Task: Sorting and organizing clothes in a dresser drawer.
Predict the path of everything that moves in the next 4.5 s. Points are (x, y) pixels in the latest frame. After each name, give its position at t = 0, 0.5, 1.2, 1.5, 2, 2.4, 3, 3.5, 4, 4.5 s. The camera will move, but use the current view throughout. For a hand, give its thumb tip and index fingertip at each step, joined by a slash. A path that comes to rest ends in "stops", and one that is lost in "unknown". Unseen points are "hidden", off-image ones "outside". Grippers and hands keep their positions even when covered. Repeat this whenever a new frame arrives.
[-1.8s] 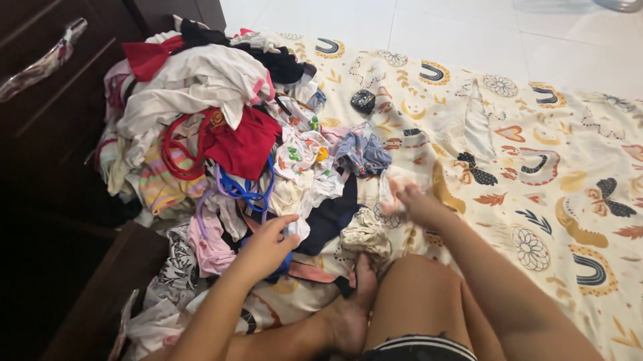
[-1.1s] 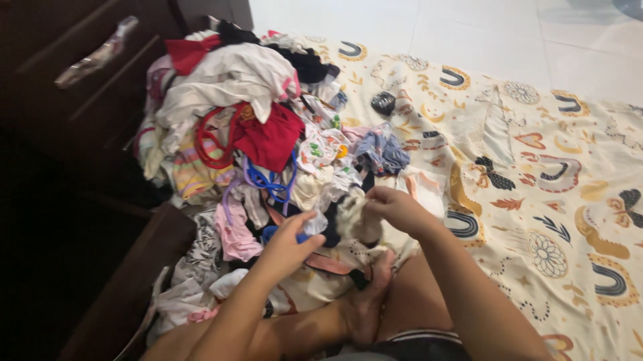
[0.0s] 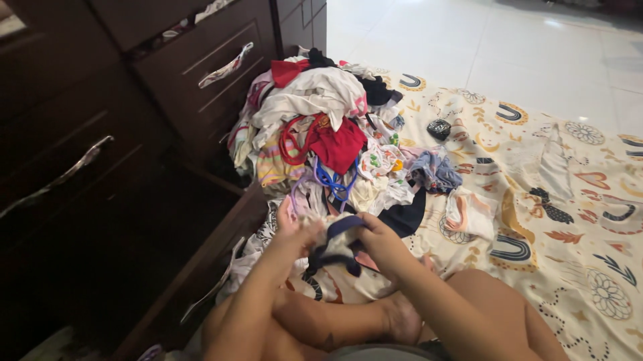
cream underwear with navy waistband: (336, 243) (327, 210) (336, 195) (340, 233) (340, 230) (371, 208) (507, 134) stops
blue star-print underwear: (435, 171) (435, 171) (435, 171) (435, 171) (435, 171) (435, 171) (435, 171) (433, 151) (367, 173) (347, 224)
left hand: (317, 224)/(296, 199) (284, 218)/(286, 196) (299, 217)/(302, 207) (305, 262)/(313, 252) (310, 257)/(314, 249) (330, 233)/(331, 216) (313, 227)/(316, 221) (330, 228)/(332, 222) (363, 227)/(328, 173) (313, 209)/(324, 202)
right hand: (352, 232)/(345, 226) (384, 225)/(377, 207) (390, 217)/(381, 209) (371, 266)/(367, 253) (366, 271)/(364, 251) (388, 222)/(393, 215) (465, 180)/(460, 177) (421, 172)/(419, 166) (420, 182)/(393, 169) (390, 195)/(384, 178)

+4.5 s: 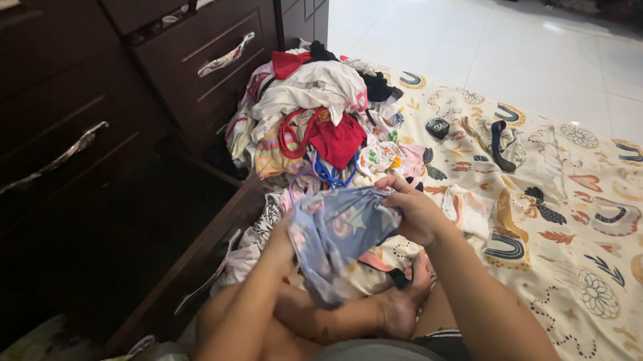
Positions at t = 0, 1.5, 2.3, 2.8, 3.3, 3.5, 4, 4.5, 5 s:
blue star-print underwear: (337, 236) (317, 249) (340, 231) (344, 230) (338, 201) (337, 203) (575, 208) (552, 237) (553, 232)
plain white underwear: (390, 194) (390, 194) (390, 194) (390, 194) (390, 194) (390, 194) (390, 194) (390, 194) (403, 192)
left hand: (302, 215)/(315, 206) (308, 217)/(321, 206) (317, 256)/(316, 250) (322, 241)/(320, 234) (317, 213)/(302, 198) (321, 205)/(308, 190) (364, 219)/(360, 207) (365, 230)/(363, 223) (367, 229)/(365, 220)
right hand: (384, 203)/(378, 185) (354, 196)/(344, 195) (382, 256)/(378, 247) (379, 237)/(373, 227) (333, 250)/(331, 202) (344, 220)/(343, 206) (549, 217)/(550, 209) (506, 245)/(513, 229) (405, 209)/(403, 203)

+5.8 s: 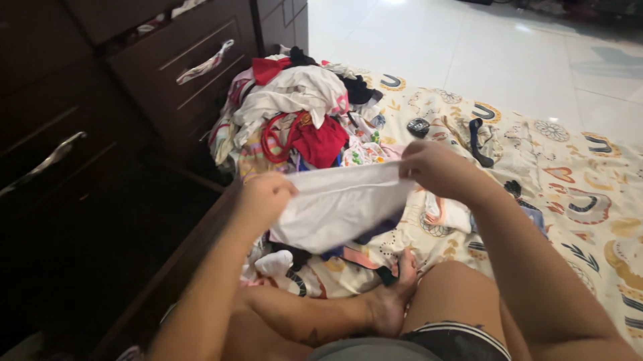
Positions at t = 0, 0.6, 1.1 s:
plain white underwear: (340, 204) (364, 216) (319, 207)
left hand: (286, 191)/(292, 192) (307, 236)/(303, 225) (276, 183)/(266, 173)
right hand: (410, 175)/(404, 177) (402, 180)/(394, 171) (387, 171)/(383, 162)

